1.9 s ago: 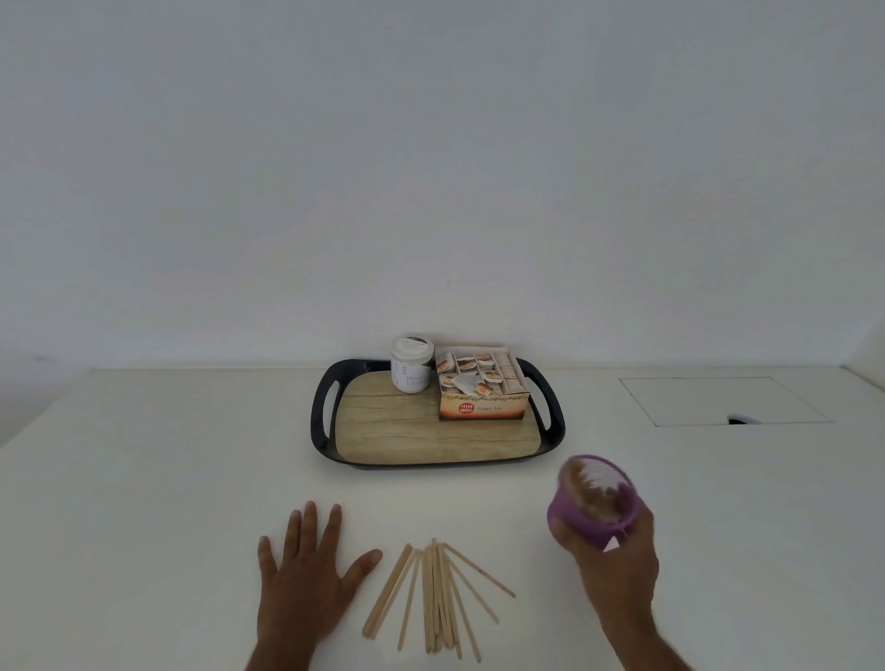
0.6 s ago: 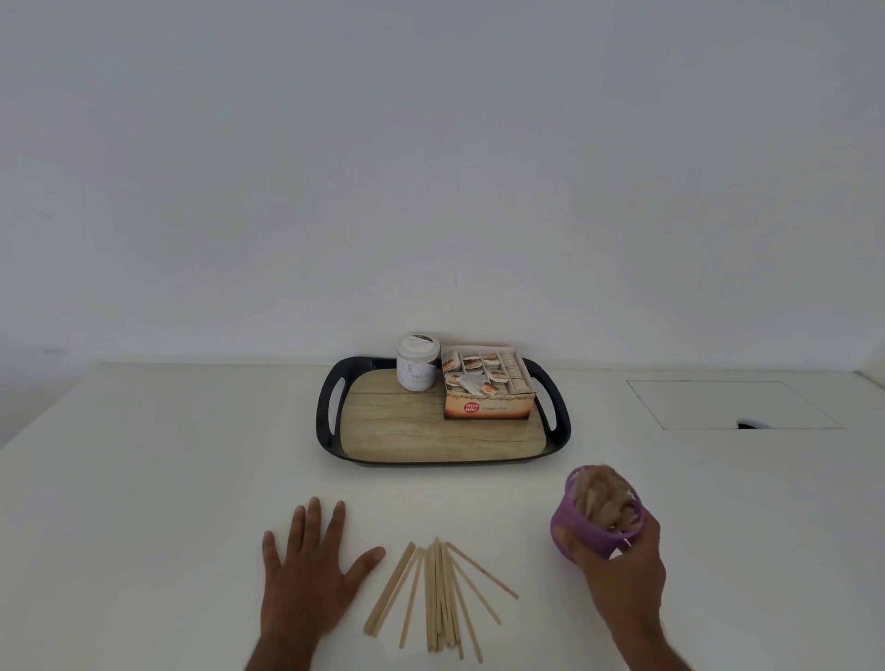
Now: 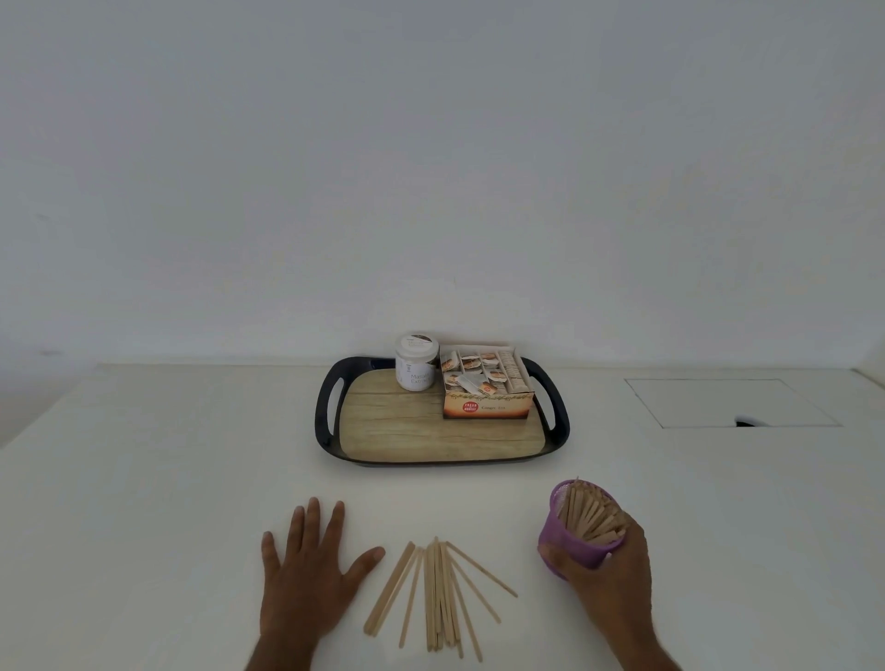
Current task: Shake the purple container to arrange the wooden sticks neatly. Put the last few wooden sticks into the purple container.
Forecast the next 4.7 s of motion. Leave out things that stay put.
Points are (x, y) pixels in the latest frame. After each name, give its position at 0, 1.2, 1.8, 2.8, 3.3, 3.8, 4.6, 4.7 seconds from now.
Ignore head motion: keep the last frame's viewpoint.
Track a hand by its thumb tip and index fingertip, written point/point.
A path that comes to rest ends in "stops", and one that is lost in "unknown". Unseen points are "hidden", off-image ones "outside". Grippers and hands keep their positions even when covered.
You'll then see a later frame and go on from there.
purple container: (581, 527) (585, 520) (602, 511) (587, 525) stops
small bunch of wooden sticks: (390, 589) (390, 589) (390, 589) (390, 589) (390, 589) (390, 589) (405, 598) (408, 598)
small bunch of wooden sticks: (481, 570) (481, 570) (481, 570) (481, 570) (481, 570) (481, 570) (463, 578) (464, 576)
left hand: (374, 549)/(335, 496) (373, 549)/(334, 498) (373, 549)/(335, 498) (374, 548)/(335, 498) (372, 542)/(335, 500) (432, 561)/(387, 545) (398, 591)/(396, 583) (395, 582)/(398, 582)
right hand: (538, 555)/(593, 510) (555, 551)/(606, 503) (555, 543)/(614, 500) (554, 548)/(607, 503) (561, 561)/(624, 525) (434, 599)/(477, 562) (482, 586)/(475, 597) (482, 581)/(478, 593)

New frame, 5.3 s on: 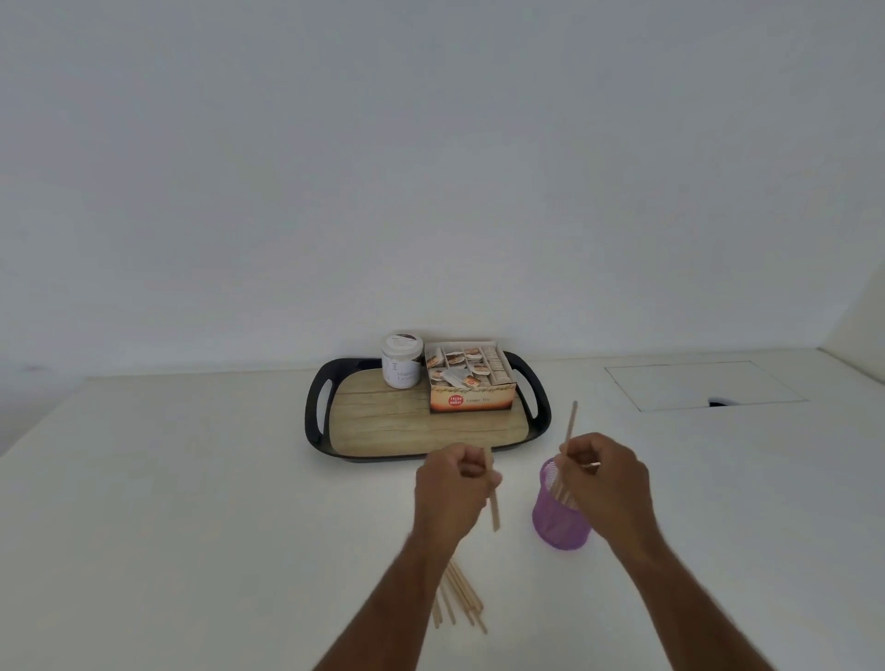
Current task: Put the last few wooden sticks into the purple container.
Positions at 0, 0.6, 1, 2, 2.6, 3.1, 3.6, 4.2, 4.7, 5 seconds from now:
small bunch of wooden sticks: (492, 490) (565, 474) hidden hidden hidden hidden hidden hidden hidden hidden
small bunch of wooden sticks: (567, 445) (590, 478) hidden hidden hidden hidden hidden hidden hidden hidden
small bunch of wooden sticks: hidden hidden hidden (403, 582) (435, 528) (539, 452) (559, 479) hidden hidden hidden
small bunch of wooden sticks: hidden hidden hidden (458, 560) (506, 479) (598, 439) (580, 474) hidden hidden hidden
left hand: (495, 479)/(491, 466) (570, 471)/(566, 455) (516, 453)/(513, 457) (413, 580)/(396, 562) (441, 510)/(436, 505) (543, 439)/(537, 424) (555, 455)/(548, 438) (450, 497)/(428, 499) (442, 575)/(409, 541) (424, 571)/(408, 549)
right hand: (562, 458)/(563, 453) (602, 471)/(598, 463) (569, 466)/(565, 449) (473, 562)/(470, 566) (513, 497)/(508, 492) (595, 442)/(598, 440) (607, 460)/(606, 445) (477, 546)/(488, 530) (441, 564)/(464, 547) (464, 555)/(468, 554)

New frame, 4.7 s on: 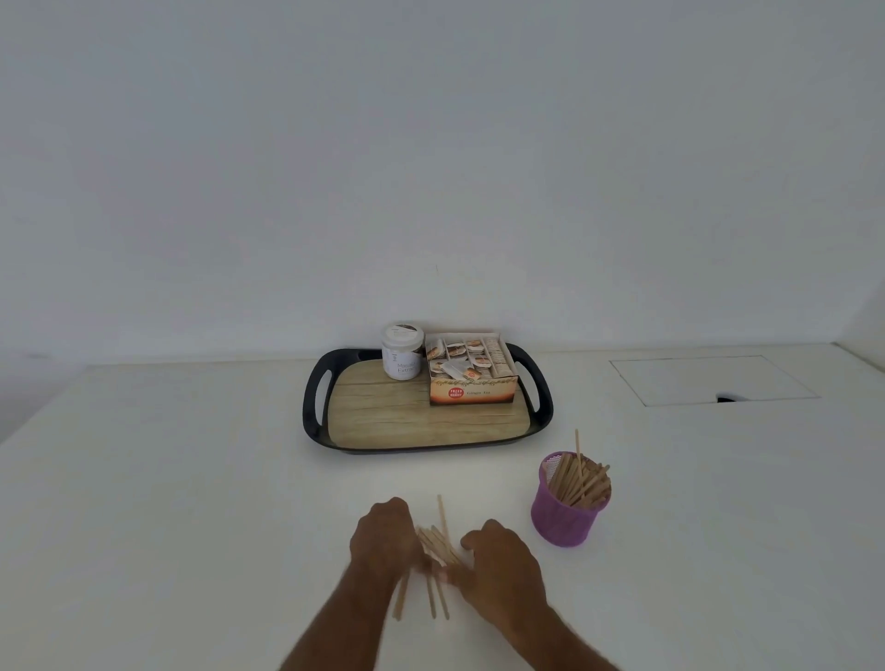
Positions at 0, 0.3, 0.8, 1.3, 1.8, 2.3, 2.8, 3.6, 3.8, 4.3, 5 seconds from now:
purple container: (570, 499) (570, 499) (570, 499) (570, 499) (570, 499) (570, 499) (570, 499) (569, 485) (574, 480) (547, 479) (562, 480)
small bunch of wooden sticks: (416, 574) (409, 572) (410, 572) (413, 558) (493, 485) (562, 458) (555, 474) hidden hidden hidden hidden
small bunch of wooden sticks: (448, 553) (454, 550) (456, 547) (462, 544) (533, 431) (605, 433) (584, 468) hidden hidden hidden hidden
left hand: (438, 570)/(406, 535) (420, 566)/(404, 543) (414, 570)/(408, 558) (416, 548)/(412, 543) (496, 477)/(495, 461) (566, 454)/(561, 440) (474, 457)/(480, 444) (368, 531)/(340, 491) stops
right hand: (437, 560)/(461, 543) (461, 551)/(465, 549) (473, 555)/(472, 548) (481, 549)/(474, 551) (546, 458)/(544, 443) (601, 445)/(602, 438) (627, 479)/(624, 464) (538, 515)/(588, 479) (532, 511)/(586, 474) (523, 510)/(575, 468) (526, 510)/(587, 465)

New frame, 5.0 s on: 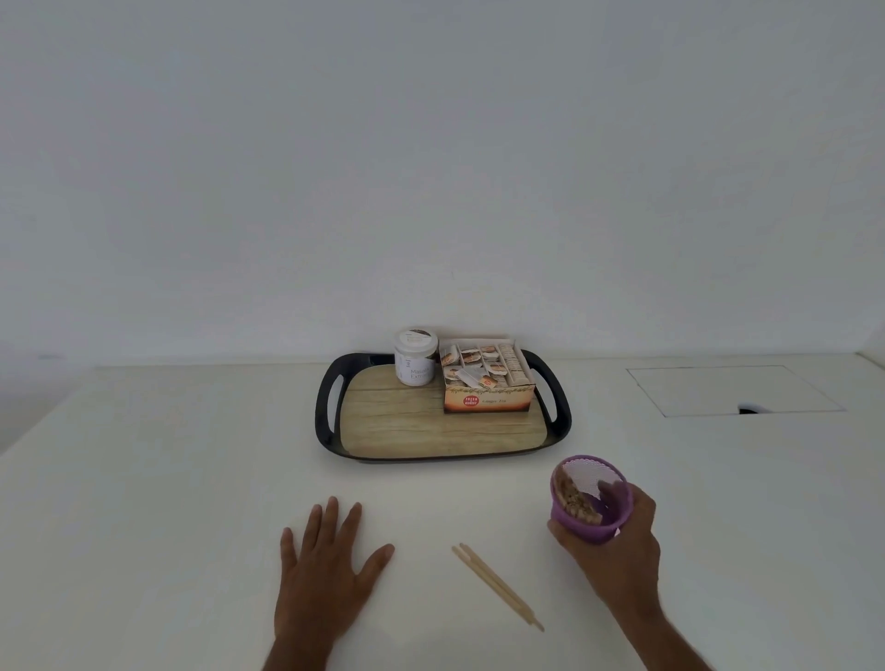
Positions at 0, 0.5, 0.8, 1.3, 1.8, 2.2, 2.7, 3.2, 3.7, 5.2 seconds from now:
purple container: (590, 499) (593, 499) (606, 501) (586, 514) stops
small bunch of wooden sticks: (498, 587) (498, 587) (498, 587) (498, 587) (498, 587) (498, 587) (503, 588) (478, 567) (471, 551) (471, 547)
left hand: (383, 549)/(353, 500) (384, 546)/(353, 501) (385, 548)/(354, 501) (385, 548)/(354, 502) (383, 549)/(353, 499) (394, 547)/(368, 512) (486, 576)/(496, 540) (462, 567)/(461, 562) (458, 552)/(456, 544) (441, 550)/(457, 544)
right hand: (548, 527)/(612, 482) (543, 531)/(607, 484) (547, 527)/(609, 486) (549, 536)/(603, 501) (543, 550)/(601, 496) (558, 571)/(597, 554) (502, 530)/(499, 519) (513, 424)/(504, 419) (510, 415)/(507, 414) (460, 481)/(448, 489)

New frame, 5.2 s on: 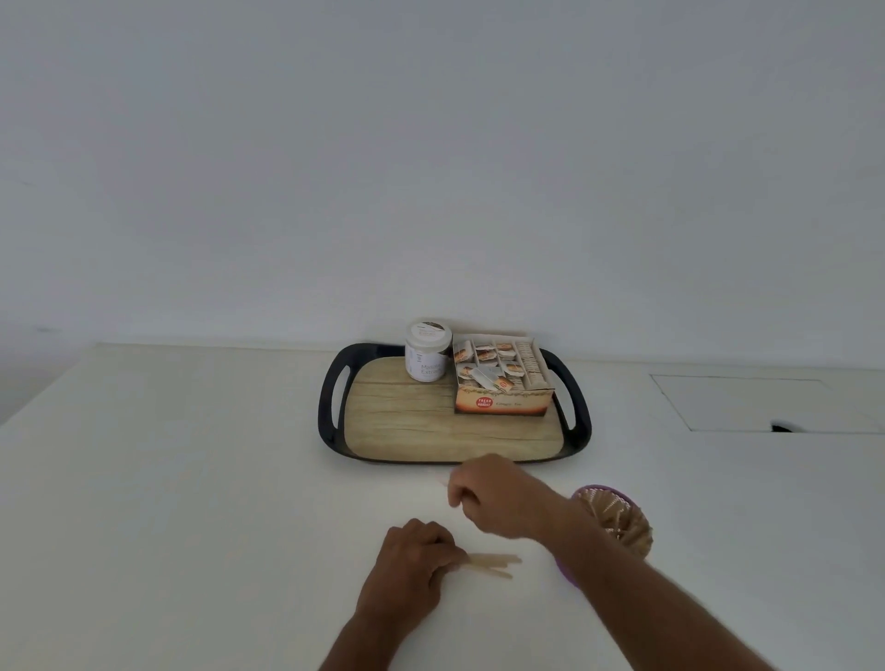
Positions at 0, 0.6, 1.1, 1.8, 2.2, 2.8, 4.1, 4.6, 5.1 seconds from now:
small bunch of wooden sticks: (477, 562) (467, 580) (457, 599) (459, 610) (457, 618) (471, 630) (661, 528) (664, 505) (667, 510)
small bunch of wooden sticks: hidden (490, 541) (494, 571) (488, 585) (492, 557) (505, 545) (671, 480) (685, 459) (675, 459)
left hand: (446, 565)/(464, 560) (432, 581)/(456, 576) (444, 584)/(443, 587) (451, 577)/(448, 575) (448, 583)/(447, 579) (450, 588)/(442, 582) (588, 484)/(607, 486) (582, 470)/(600, 466) (580, 473)/(598, 467)
right hand: (471, 495)/(457, 502) (493, 569)/(496, 569) (504, 597)/(506, 575) (510, 599)/(507, 580) (514, 575)/(509, 575) (524, 578)/(516, 589) (648, 493)/(639, 489) (660, 470)/(648, 460) (657, 483)/(643, 470)

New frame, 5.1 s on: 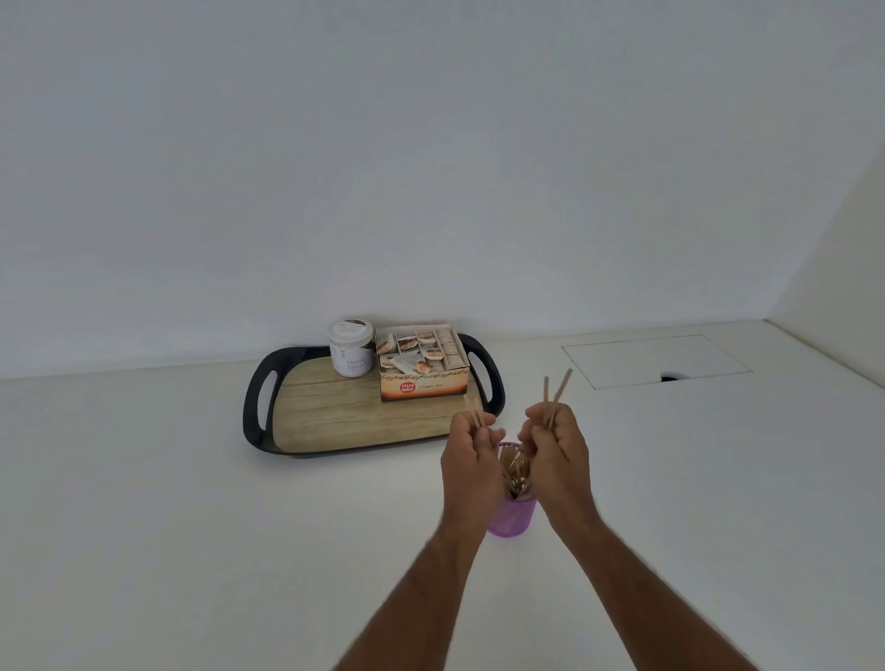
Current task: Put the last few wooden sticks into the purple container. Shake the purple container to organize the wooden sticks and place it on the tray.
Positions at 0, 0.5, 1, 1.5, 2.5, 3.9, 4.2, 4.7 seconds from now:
purple container: (512, 494) (512, 494) (512, 494) (519, 479) (529, 465) (523, 481) (515, 480) (512, 474)
small bunch of wooden sticks: (478, 419) (485, 470) (485, 470) hidden hidden hidden hidden hidden
small bunch of wooden sticks: (552, 404) (521, 467) (521, 467) hidden hidden hidden hidden hidden
left hand: (477, 429)/(491, 421) (485, 424)/(499, 415) (412, 457)/(392, 430) (341, 536)/(302, 494) (342, 534)/(299, 489) stops
right hand: (540, 427)/(526, 418) (538, 413)/(521, 411) (503, 508)/(549, 456) (480, 497)/(529, 465) (481, 488)/(537, 453) (488, 521)/(529, 459) (484, 525)/(542, 455) (485, 500)/(538, 455)

